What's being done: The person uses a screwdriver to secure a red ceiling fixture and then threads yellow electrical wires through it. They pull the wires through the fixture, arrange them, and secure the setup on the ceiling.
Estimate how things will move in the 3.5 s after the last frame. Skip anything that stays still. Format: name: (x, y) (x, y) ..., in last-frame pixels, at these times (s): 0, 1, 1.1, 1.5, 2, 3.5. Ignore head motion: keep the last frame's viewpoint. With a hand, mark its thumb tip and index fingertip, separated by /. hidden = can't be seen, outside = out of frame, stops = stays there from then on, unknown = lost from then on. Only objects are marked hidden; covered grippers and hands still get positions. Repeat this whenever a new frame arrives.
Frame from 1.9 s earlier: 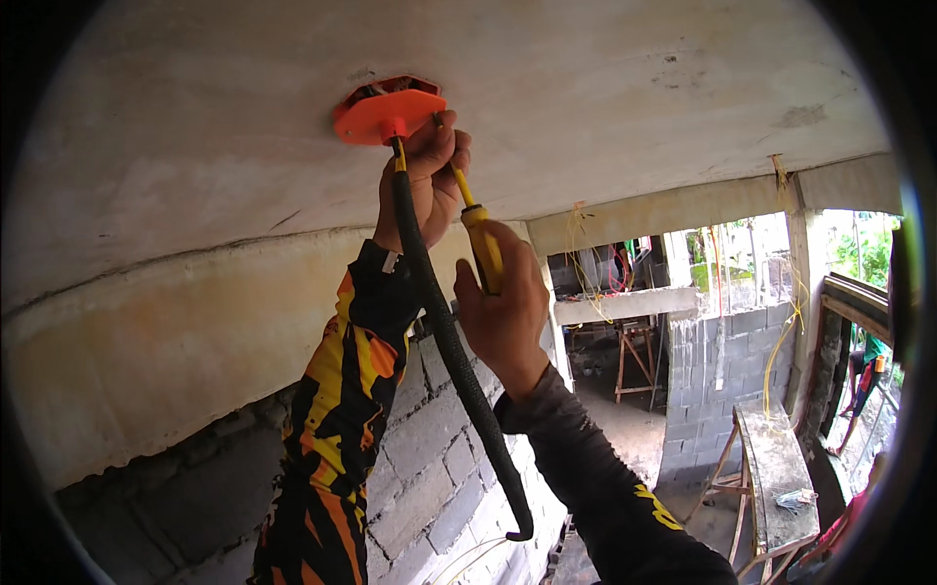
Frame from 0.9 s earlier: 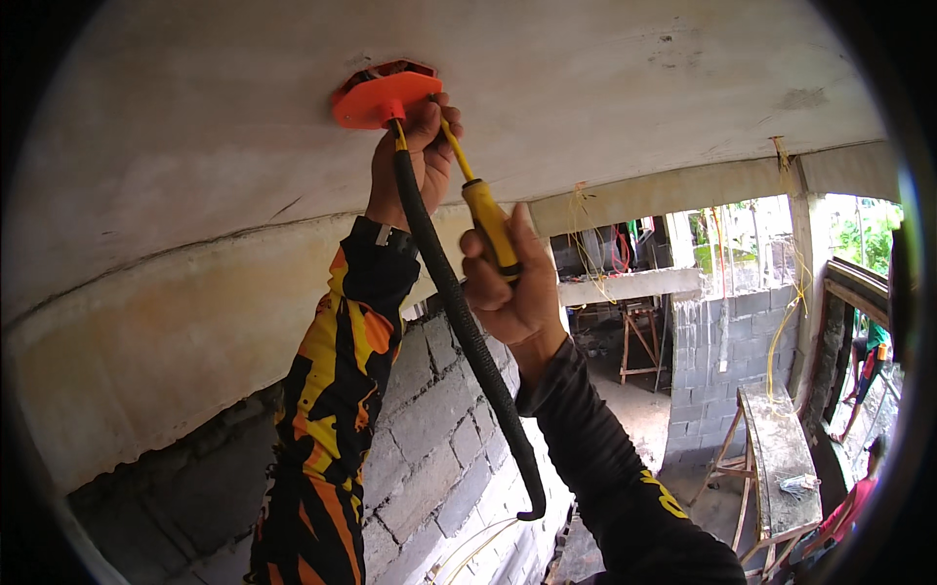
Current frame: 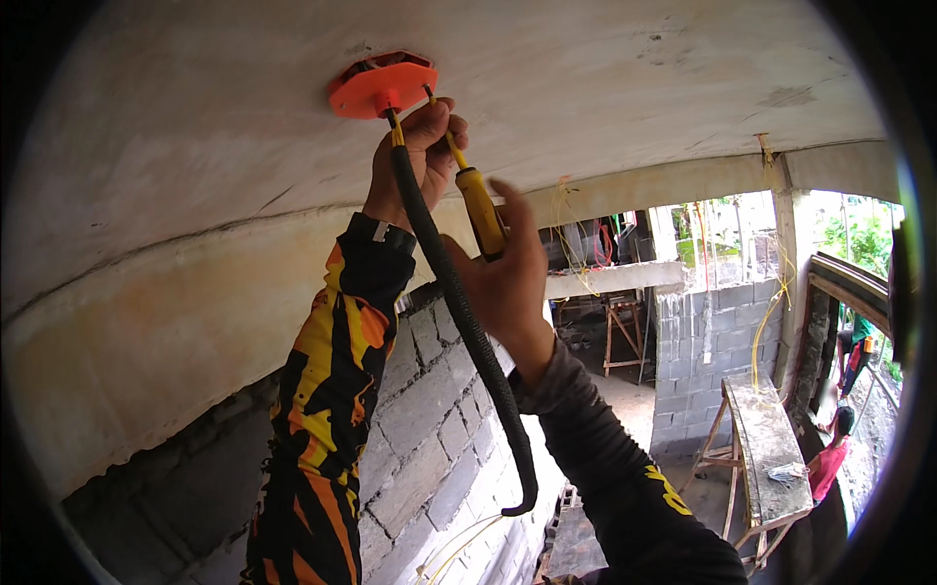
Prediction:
yellow screwdriver: (471, 186) (474, 182) (466, 184) (467, 181) (467, 185) (471, 75)
black flexible conduit with yellow wires: (468, 325) (468, 325) (468, 325) (468, 325) (468, 325) (498, 300)
left hand: (435, 105)/(452, 104) (443, 129)/(464, 126) (439, 130)/(455, 128) (440, 133)/(458, 133) (455, 131)/(461, 133) (369, 64)/(384, 94)
right hand: (487, 202)/(476, 192) (486, 201)/(459, 197) (472, 207)/(460, 202) (463, 214)/(471, 188) (463, 214)/(493, 181) (397, 78)/(417, 82)

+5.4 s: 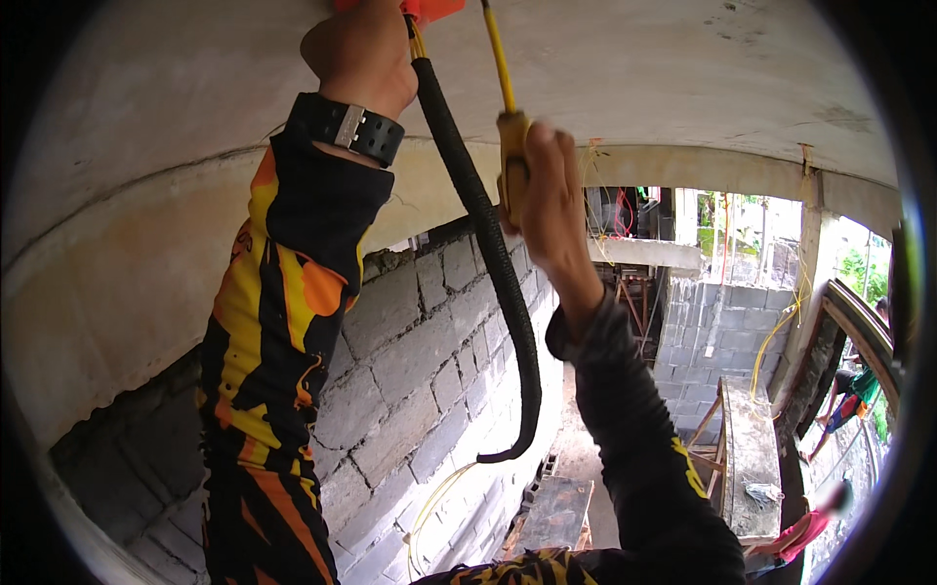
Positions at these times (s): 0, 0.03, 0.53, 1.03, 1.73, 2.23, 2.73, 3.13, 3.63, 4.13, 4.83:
yellow screwdriver: (512, 129) (513, 142) (501, 113) (498, 112) (499, 111) (499, 111) (486, 106) (490, 110) (484, 110) (493, 104) (482, 108)
red-orange octagonal cover plate: (420, 7) (423, 7) outside outside outside outside (415, 1) (415, 7) (414, 9) (415, 7) (390, 17)
left hand: outside outside outside outside outside outside outside outside/(406, 4) outside/(404, 9) outside/(398, 8) (428, 64)/(496, 61)
right hand: (511, 117)/(515, 128) (517, 147)/(523, 148) (508, 157)/(518, 120) (503, 149)/(513, 119) (503, 146)/(513, 119) (504, 148)/(509, 112) (510, 130)/(495, 126) (484, 167)/(493, 147) (496, 139)/(483, 140) (527, 123)/(486, 129) (516, 118)/(470, 120)

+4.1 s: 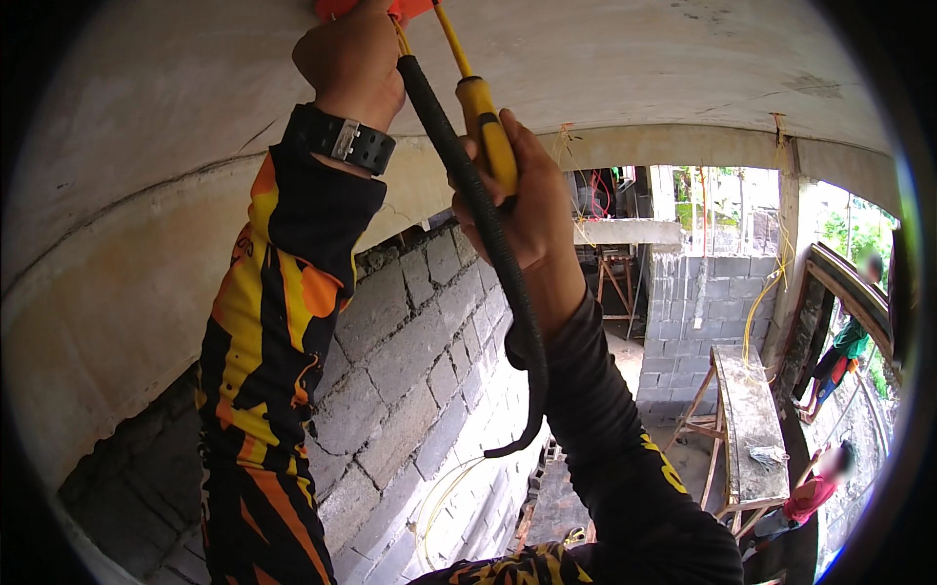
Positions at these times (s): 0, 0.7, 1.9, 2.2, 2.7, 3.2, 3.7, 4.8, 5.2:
red-orange octagonal cover plate: (395, 6) (370, 16) (370, 16) (370, 16) (374, 9) stops
left hand: outside/(377, 7) (409, 61)/(475, 54) (442, 49)/(464, 57) (463, 52)/(485, 59) (330, 9)/(399, 14) outside outside outside outside/(387, 0)
right hand: (508, 111)/(469, 119) (497, 108)/(454, 112) (489, 130)/(476, 124) (509, 123)/(476, 122) (461, 148)/(472, 124) (483, 126)/(467, 125) (505, 106)/(458, 109) (484, 112)/(452, 119) (504, 110)/(474, 125)

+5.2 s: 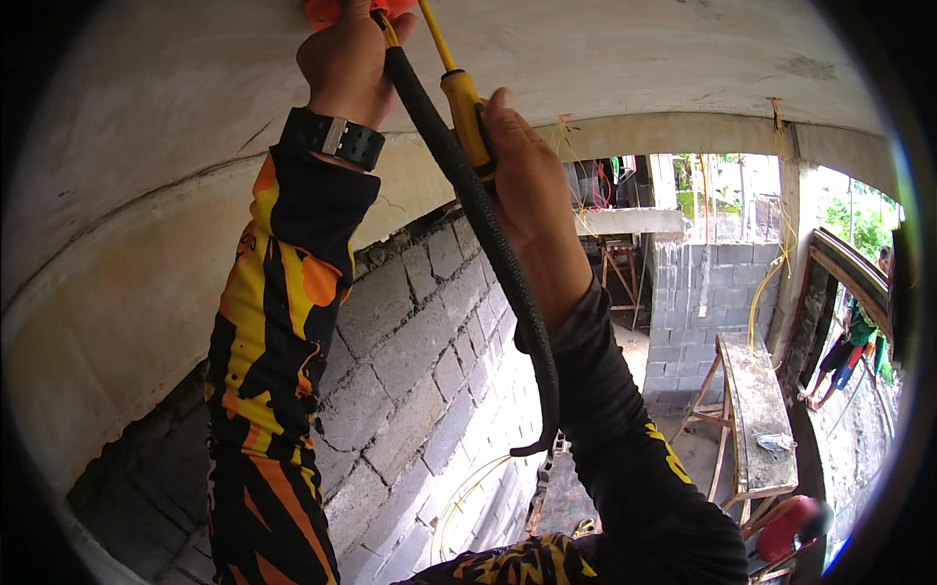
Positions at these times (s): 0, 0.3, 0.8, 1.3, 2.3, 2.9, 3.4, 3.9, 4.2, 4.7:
yellow screwdriver: (460, 88) (461, 86) (459, 85) (458, 86) (465, 83) (462, 80) (469, 78) (465, 83) (477, 102) (641, 554)
red-orange octagonal cover plate: (363, 6) (364, 8) (353, 11) (324, 22) (326, 26) (347, 8) stops
left hand: outside outside outside outside outside (374, 50)/(413, 39) (439, 53)/(465, 59) (435, 45)/(464, 54) (470, 160)/(468, 138) outside
right hand: (495, 98)/(467, 115) (483, 103)/(464, 117) (494, 97)/(471, 119) (483, 100)/(456, 115) (474, 109)/(467, 106) (501, 75)/(457, 97) (475, 102)/(510, 80) (463, 111)/(492, 97) (520, 120)/(461, 123) (629, 559)/(641, 557)

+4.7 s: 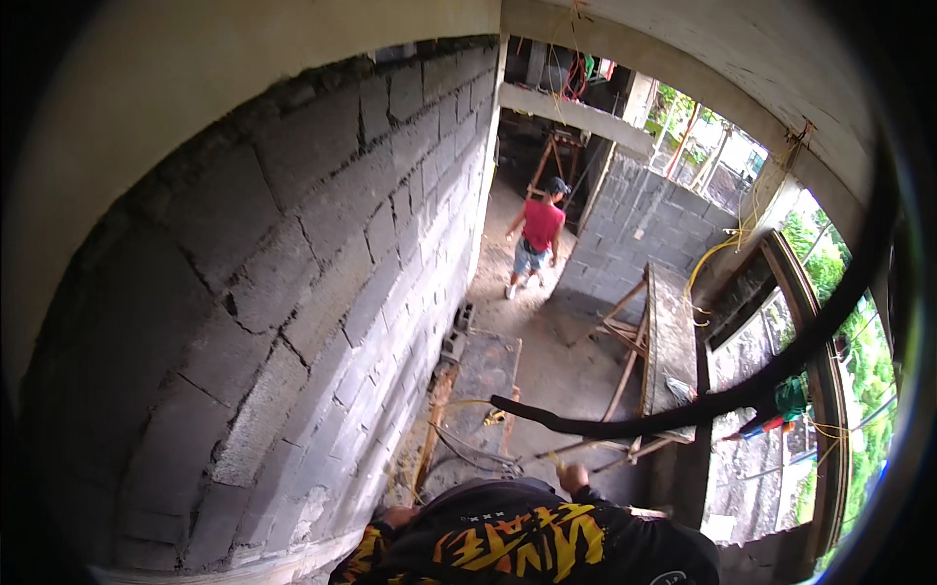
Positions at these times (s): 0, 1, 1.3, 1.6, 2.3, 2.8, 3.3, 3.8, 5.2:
yellow screwdriver: (559, 465) hidden hidden (424, 353) hidden hidden hidden hidden hidden
left hand: (418, 509)/(414, 512) (350, 452)/(353, 457) (288, 358)/(297, 360) (264, 267)/(304, 220) unknown
right hand: (549, 469)/(559, 469) (492, 482)/(482, 480) (481, 498)/(457, 480) (464, 376)/(436, 327) outside unknown

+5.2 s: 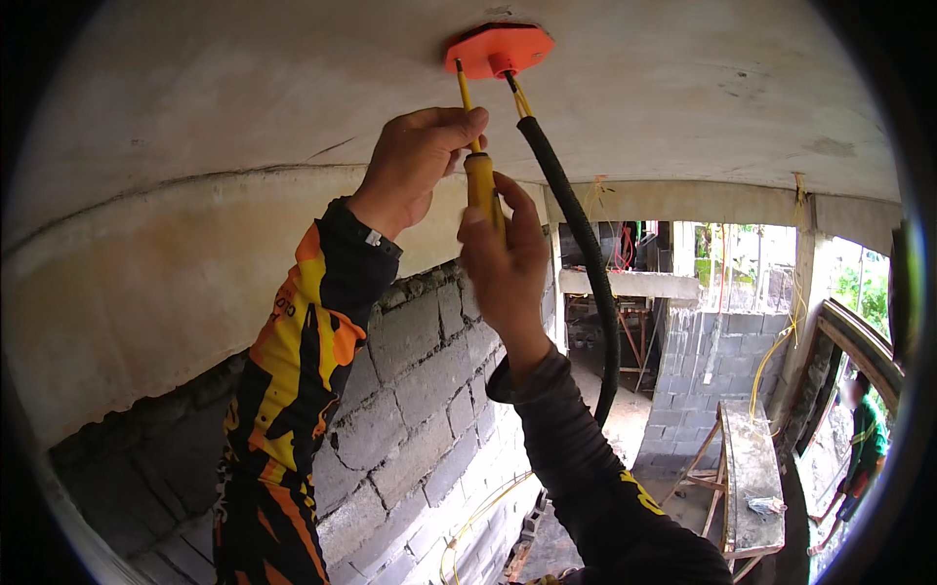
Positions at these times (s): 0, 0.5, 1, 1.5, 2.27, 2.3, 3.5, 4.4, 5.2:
left hand: (484, 115)/(487, 125) (488, 110)/(474, 122) (484, 101)/(491, 111) (480, 99)/(488, 113) (493, 102)/(490, 117) (495, 101)/(494, 115) (484, 102)/(484, 111) (480, 102)/(481, 108) (483, 95)/(486, 103)
right hand: (503, 204)/(481, 188) (459, 212)/(484, 175) (470, 205)/(491, 176) (464, 208)/(474, 180) (492, 194)/(495, 163) (502, 191)/(488, 165) (462, 198)/(474, 175) (475, 187)/(479, 174) (467, 188)/(473, 172)

